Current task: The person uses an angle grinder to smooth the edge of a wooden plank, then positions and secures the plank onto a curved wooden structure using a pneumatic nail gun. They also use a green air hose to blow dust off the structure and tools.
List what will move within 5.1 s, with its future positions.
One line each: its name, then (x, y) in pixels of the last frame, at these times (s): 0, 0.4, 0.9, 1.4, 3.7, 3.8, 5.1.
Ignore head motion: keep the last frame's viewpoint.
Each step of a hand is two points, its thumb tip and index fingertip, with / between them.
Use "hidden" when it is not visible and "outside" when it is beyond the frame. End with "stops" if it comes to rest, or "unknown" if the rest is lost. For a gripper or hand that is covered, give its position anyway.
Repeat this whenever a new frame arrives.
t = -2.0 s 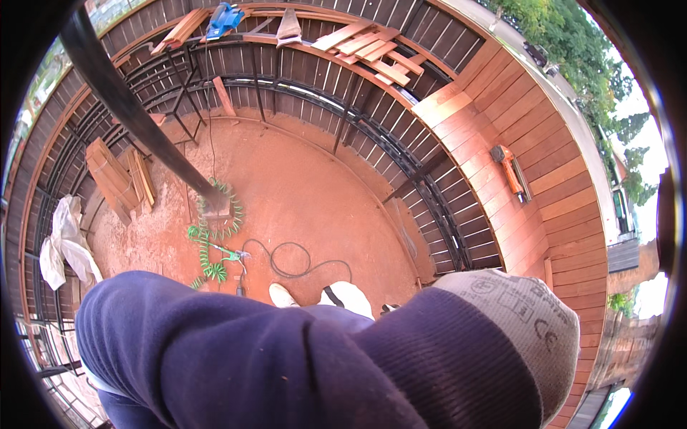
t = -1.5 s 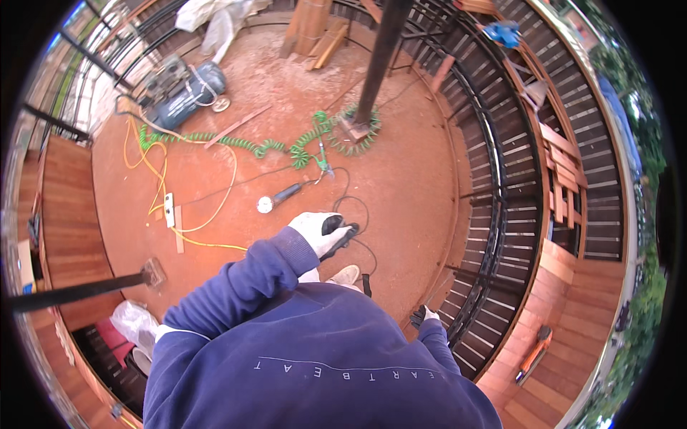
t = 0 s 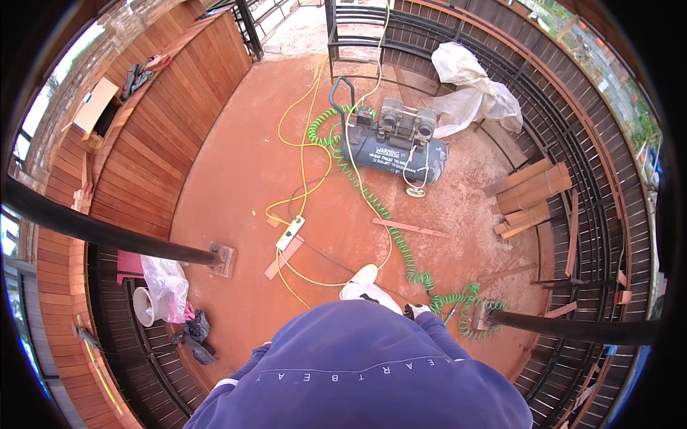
left hand: (283, 341)/(281, 343) (340, 186)/(333, 176) (371, 135)/(367, 120) (354, 132)/(358, 125) outside outside outside
right hand: (405, 309)/(405, 307) (456, 247)/(450, 250) (385, 330)/(379, 331) (347, 301)/(341, 301) (341, 424)/(333, 421) (342, 425)/(334, 422) outside

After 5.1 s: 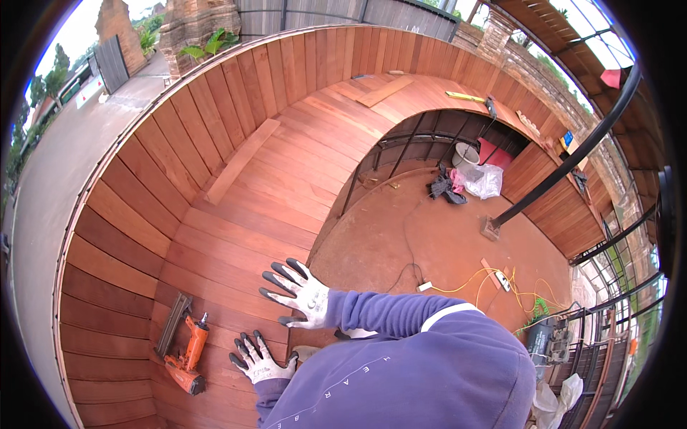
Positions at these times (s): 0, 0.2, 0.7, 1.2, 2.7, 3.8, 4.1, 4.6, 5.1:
left hand: (294, 357)/(253, 334) (294, 357)/(257, 331) (293, 351)/(252, 328) (285, 341)/(254, 322) (259, 303)/(225, 297) (267, 350)/(236, 346) (257, 330)/(227, 322) (256, 331)/(223, 331) (268, 338)/(238, 347)
right hand: (285, 320)/(265, 289) (283, 336)/(263, 310) (291, 343)/(269, 317) (277, 320)/(257, 294) (271, 289)/(244, 265) (276, 323)/(250, 296) (273, 312)/(239, 291) (261, 296)/(230, 281) (268, 322)/(226, 315)

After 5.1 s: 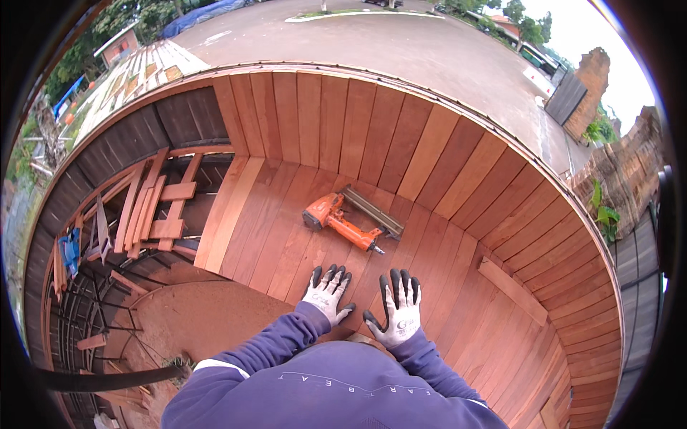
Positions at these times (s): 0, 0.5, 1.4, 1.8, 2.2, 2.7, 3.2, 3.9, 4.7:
left hand: (351, 306)/(348, 274) (312, 320)/(314, 290) (342, 303)/(340, 269) (359, 298)/(357, 264) (362, 296)/(359, 264) (350, 294)/(339, 264) (353, 282)/(337, 251) (345, 282)/(329, 254) unknown
right hand: (370, 315)/(386, 278) (347, 326)/(363, 289) (374, 315)/(396, 284) (401, 275)/(425, 242) (395, 276)/(414, 245) (396, 285)/(407, 253) (390, 283)/(395, 254) (407, 273)/(419, 242) (397, 304)/(414, 274)

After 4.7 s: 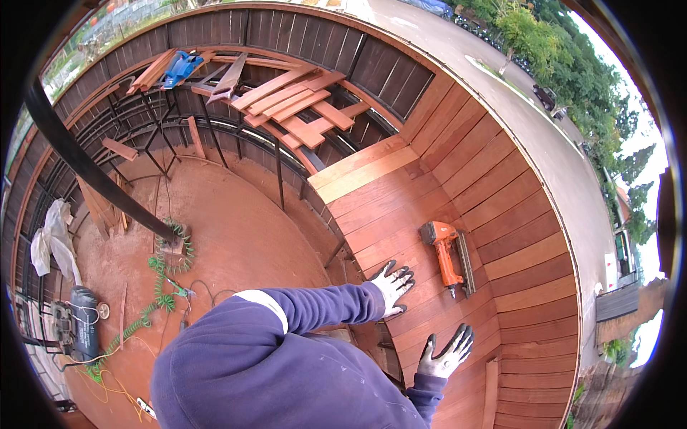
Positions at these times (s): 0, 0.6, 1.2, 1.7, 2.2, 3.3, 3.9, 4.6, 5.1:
right hand: (436, 339)/(467, 326) (446, 323)/(473, 313) (457, 322)/(484, 309) (444, 339)/(474, 326) (464, 324)/(497, 314) (420, 336)/(448, 322) (453, 320)/(482, 311) (442, 320)/(473, 308) (437, 326)/(463, 310)

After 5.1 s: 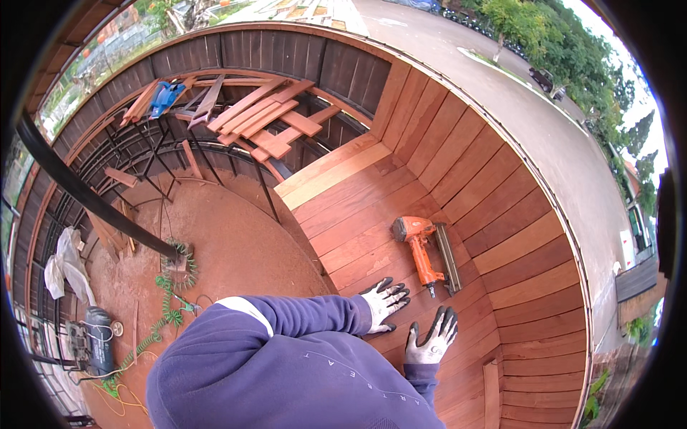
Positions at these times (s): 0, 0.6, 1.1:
left hand: (392, 326)/(408, 299) (390, 326)/(409, 304) (294, 244)/(302, 231)
right hand: (417, 328)/(445, 310) (433, 322)/(456, 310) (365, 214)/(378, 193)

